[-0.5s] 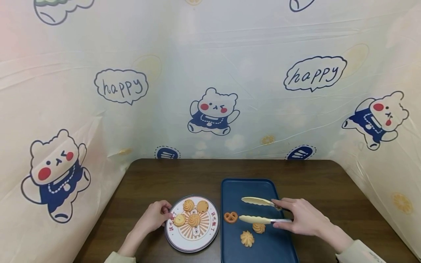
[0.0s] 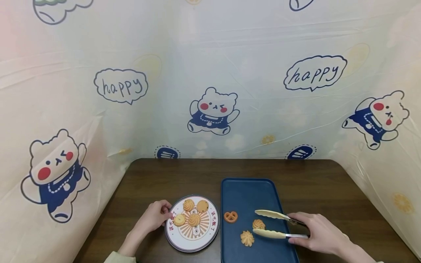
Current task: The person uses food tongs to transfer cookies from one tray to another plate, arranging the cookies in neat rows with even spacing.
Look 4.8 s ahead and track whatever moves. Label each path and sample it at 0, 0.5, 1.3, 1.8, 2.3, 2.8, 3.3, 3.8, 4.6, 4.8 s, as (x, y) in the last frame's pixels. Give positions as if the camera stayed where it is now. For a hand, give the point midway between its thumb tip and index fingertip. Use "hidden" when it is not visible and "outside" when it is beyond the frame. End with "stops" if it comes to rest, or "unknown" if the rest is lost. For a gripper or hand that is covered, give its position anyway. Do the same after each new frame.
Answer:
cream and steel food tongs: (287, 227) (290, 232) (290, 232) (288, 227) (281, 217) (262, 211) (248, 210) (239, 215) (234, 218) (234, 218)
round swirl cookie: (259, 226) (259, 226) (259, 225) (257, 220) (253, 207) (235, 203) (221, 204) (212, 213) (209, 217) (209, 218)
right hand: (282, 228) (285, 233) (284, 234) (282, 229) (275, 219) (256, 214) (242, 213) (233, 217) (228, 221) (228, 221)

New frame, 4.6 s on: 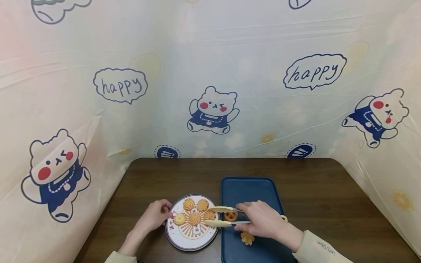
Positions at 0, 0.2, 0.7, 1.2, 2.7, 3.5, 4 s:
cream and steel food tongs: (234, 217) (234, 217) (233, 217) (236, 215) (273, 239) (276, 248) (276, 249)
right hand: (229, 219) (228, 220) (228, 220) (231, 217) (268, 243) (272, 252) (272, 252)

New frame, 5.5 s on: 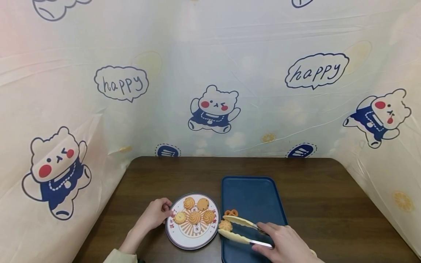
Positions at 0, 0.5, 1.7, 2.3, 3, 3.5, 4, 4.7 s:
cream and steel food tongs: (253, 235) (235, 228) (210, 231) (209, 232) (209, 232) (212, 228) (231, 217) (258, 219)
flower-shaped cookie: (226, 226) (209, 224) (186, 231) stops
right hand: (248, 239) (229, 231) (204, 233) (203, 235) (203, 234) (208, 231) (226, 220) (252, 221)

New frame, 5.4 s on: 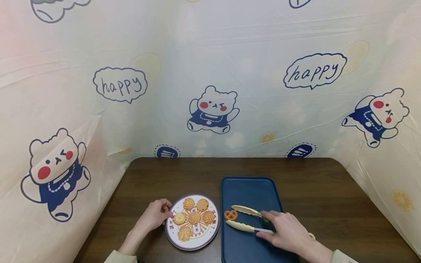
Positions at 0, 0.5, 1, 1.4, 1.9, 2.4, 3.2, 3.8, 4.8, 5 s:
cream and steel food tongs: (257, 222) (257, 222) (258, 222) (256, 219) (244, 223) (232, 229) (226, 230) (225, 229) (229, 221) (238, 209)
pretzel-shaped cookie: (231, 215) (231, 215) (231, 214) (228, 212) (215, 218) (204, 228) (201, 232) stops
right hand: (252, 225) (252, 225) (253, 225) (251, 222) (238, 226) (227, 232) (221, 233) (220, 232) (225, 223) (234, 211)

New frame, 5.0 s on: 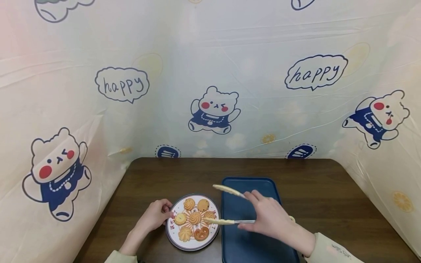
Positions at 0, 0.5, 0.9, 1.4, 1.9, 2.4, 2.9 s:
cream and steel food tongs: (239, 209) (272, 197) (290, 199) (305, 205) (307, 211) (309, 212) hidden
right hand: (235, 211) (267, 198) (284, 201) (300, 205) (303, 211) (307, 215) unknown

